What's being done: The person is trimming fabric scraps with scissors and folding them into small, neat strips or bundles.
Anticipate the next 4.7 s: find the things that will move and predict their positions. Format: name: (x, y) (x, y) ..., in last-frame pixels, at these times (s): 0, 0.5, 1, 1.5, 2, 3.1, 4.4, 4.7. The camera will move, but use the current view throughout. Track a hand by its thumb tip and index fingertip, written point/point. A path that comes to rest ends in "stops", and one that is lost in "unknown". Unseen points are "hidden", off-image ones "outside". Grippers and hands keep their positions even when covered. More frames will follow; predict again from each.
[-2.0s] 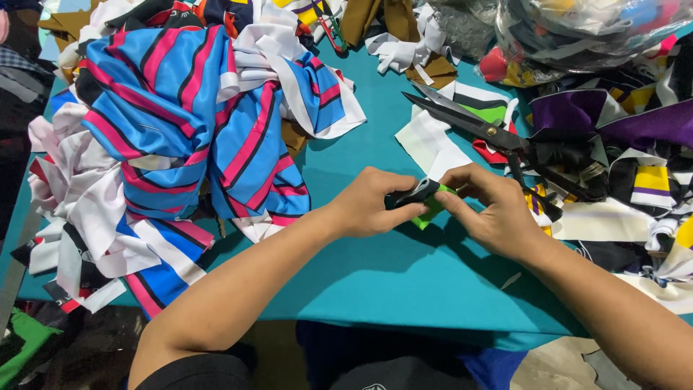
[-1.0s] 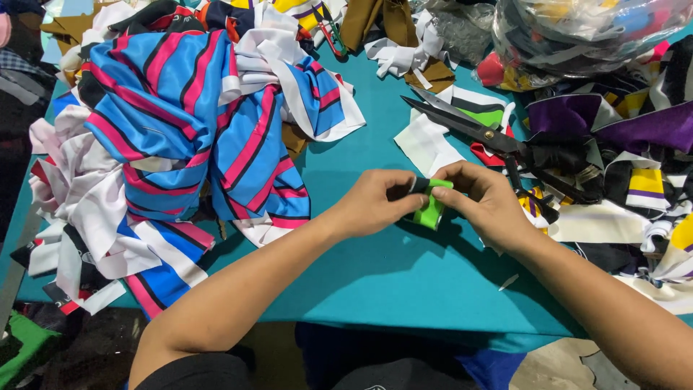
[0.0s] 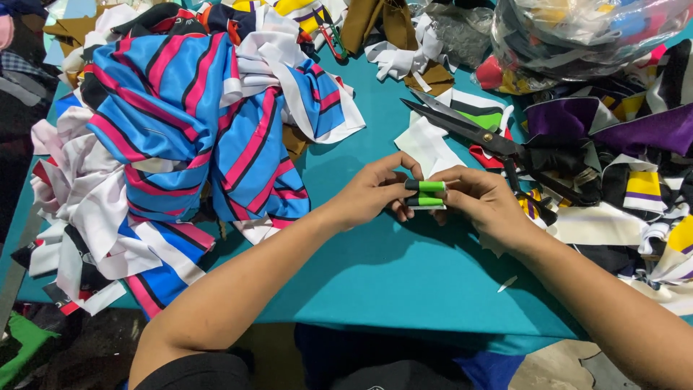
green and black fabric strip: (427, 194) (427, 194) (426, 187) (432, 191) (438, 188) (445, 188) hidden outside
left hand: (412, 186)/(423, 180) (418, 195)/(423, 180) (425, 195)/(422, 198) (428, 197)/(426, 202) (435, 194)/(431, 196) outside/(1, 26) (472, 163)/(483, 151) (470, 166)/(490, 144)
right hand: (441, 193)/(425, 183) (442, 196)/(431, 177) (434, 194)/(426, 180) (438, 194)/(427, 183) (452, 182)/(439, 173) (455, 189)/(446, 176) unknown

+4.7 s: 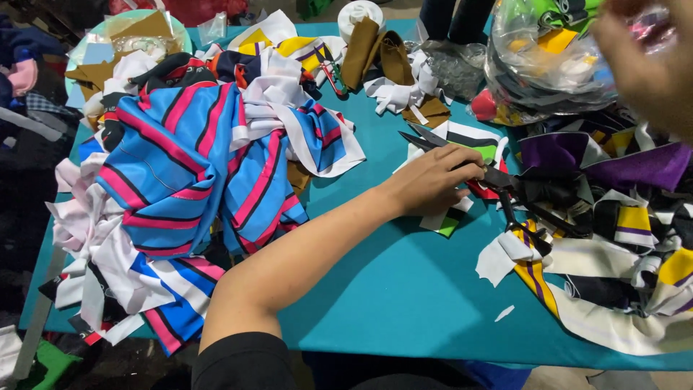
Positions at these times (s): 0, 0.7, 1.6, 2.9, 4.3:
green, black and white striped fabric strip: (457, 171) (466, 183) (463, 200) (478, 277) (508, 176)
large black scissors: (495, 177) (495, 177) (510, 162) (516, 158) (516, 165)
left hand: (463, 195)/(480, 176) (447, 145)/(452, 136) (481, 200)/(481, 172) (465, 296)/(466, 298) (415, 159)/(433, 150)
right hand: (598, 22)/outside (564, 184)/(547, 154) (500, 174)/(529, 166) (500, 169)/(527, 150) (579, 167)/(557, 160)

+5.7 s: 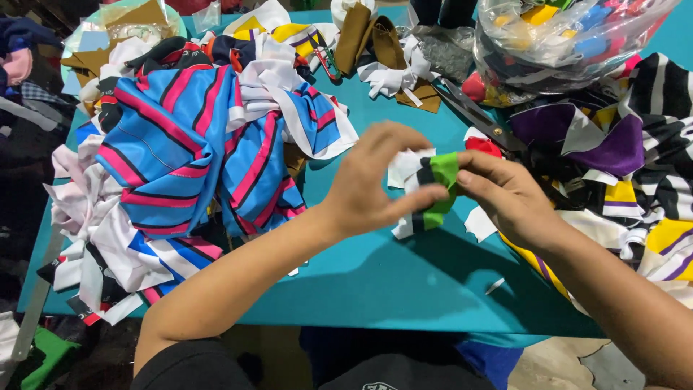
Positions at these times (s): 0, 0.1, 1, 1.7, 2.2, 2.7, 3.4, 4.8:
green, black and white striped fabric strip: (427, 190) (425, 196) (437, 194) (394, 184) (404, 194) (431, 249) (404, 222) (401, 199)
left hand: (445, 188)/(431, 149) (431, 183)/(432, 171) (444, 203)/(462, 195) (335, 138)/(330, 126) (348, 169)/(356, 141) (387, 235)/(411, 221) (363, 211)/(367, 199) (348, 196)/(339, 191)
right hand: (460, 174)/(435, 171) (450, 187)/(427, 180) (432, 215)/(426, 197) (445, 212)/(441, 222) (443, 201)/(434, 207) (442, 235)/(419, 229) (430, 224)/(422, 220) (463, 186)/(460, 187)

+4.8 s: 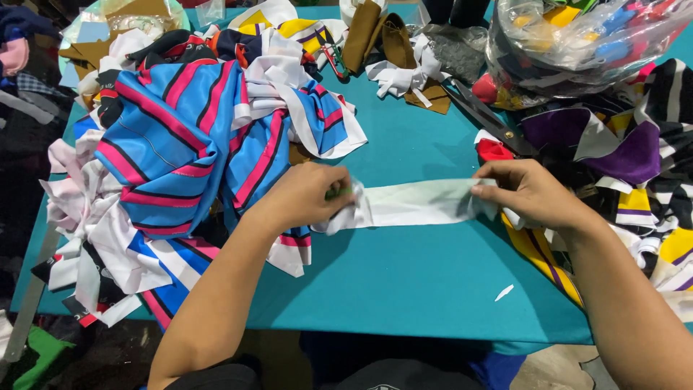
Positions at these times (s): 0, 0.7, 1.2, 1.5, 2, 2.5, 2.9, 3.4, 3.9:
green, black and white striped fabric strip: (409, 204) (425, 204) (429, 200) (433, 200) (465, 179) (439, 172) (427, 165) (428, 186) (439, 183)
left hand: (354, 199)/(345, 194) (431, 189)/(435, 186) (451, 185)/(449, 176) (459, 190)/(447, 172) (418, 203)/(408, 214) (367, 187)/(364, 189) (354, 169)/(339, 145) (360, 204)/(357, 187) (362, 206)/(363, 191)
right hand: (474, 192)/(469, 193) (462, 196)/(458, 183) (464, 177)/(449, 185) (465, 185)/(454, 190) (543, 132)/(529, 136) (521, 143)/(508, 147) (511, 150)/(503, 151) (503, 157)/(495, 153) (518, 149)/(510, 147)

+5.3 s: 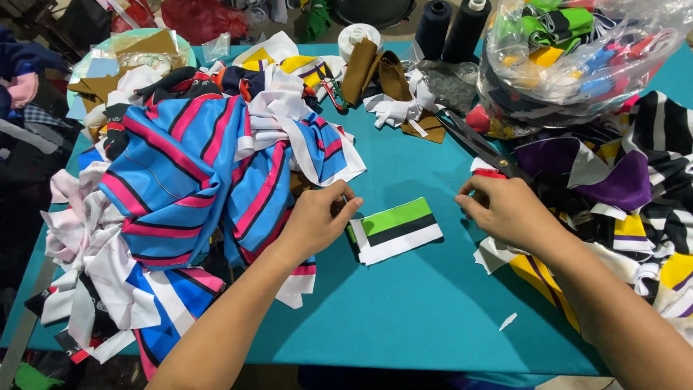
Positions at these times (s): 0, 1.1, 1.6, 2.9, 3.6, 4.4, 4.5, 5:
green, black and white striped fabric strip: (395, 230) (430, 218) (402, 232) (410, 223) (402, 237) (407, 237) (392, 237) (403, 254)
left hand: (358, 198)/(353, 205) (389, 248)/(398, 240) (380, 228)/(388, 218) (391, 225)/(384, 209) (401, 247)/(404, 240) (395, 236)/(394, 229) (386, 233)/(389, 229) (399, 252)/(400, 247)
right hand: (462, 199)/(461, 197) (461, 201)/(460, 202) (410, 234)/(409, 229) (420, 231)/(417, 218) (414, 250)/(414, 208) (421, 241)/(420, 230) (412, 250)/(414, 238) (419, 246)/(407, 236)

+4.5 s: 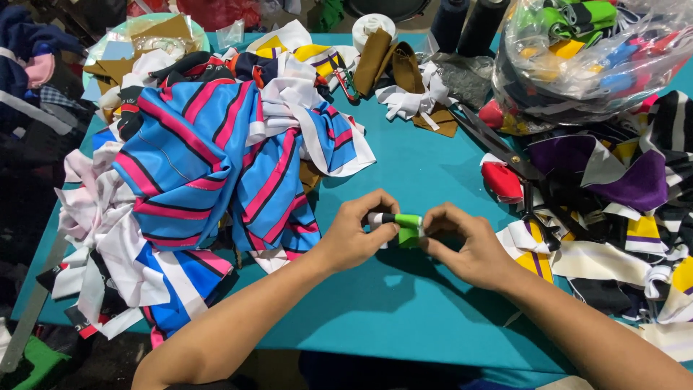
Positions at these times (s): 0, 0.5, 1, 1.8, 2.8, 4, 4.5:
green, black and white striped fabric strip: (401, 227) (411, 245) (414, 239) (417, 236) (422, 219) (577, 27) hidden
left hand: (394, 224)/(398, 219) (407, 242)/(408, 238) (402, 234)/(399, 230) (406, 231)/(404, 226) (400, 220)/(408, 216) (399, 227)/(404, 225) (404, 225)/(410, 222)
right hand: (420, 242)/(422, 230) (427, 238)/(415, 228) (425, 237)/(408, 225) (426, 233)/(419, 222) (441, 224)/(426, 209) (619, 15)/(637, 30) (636, 191)/(626, 170)

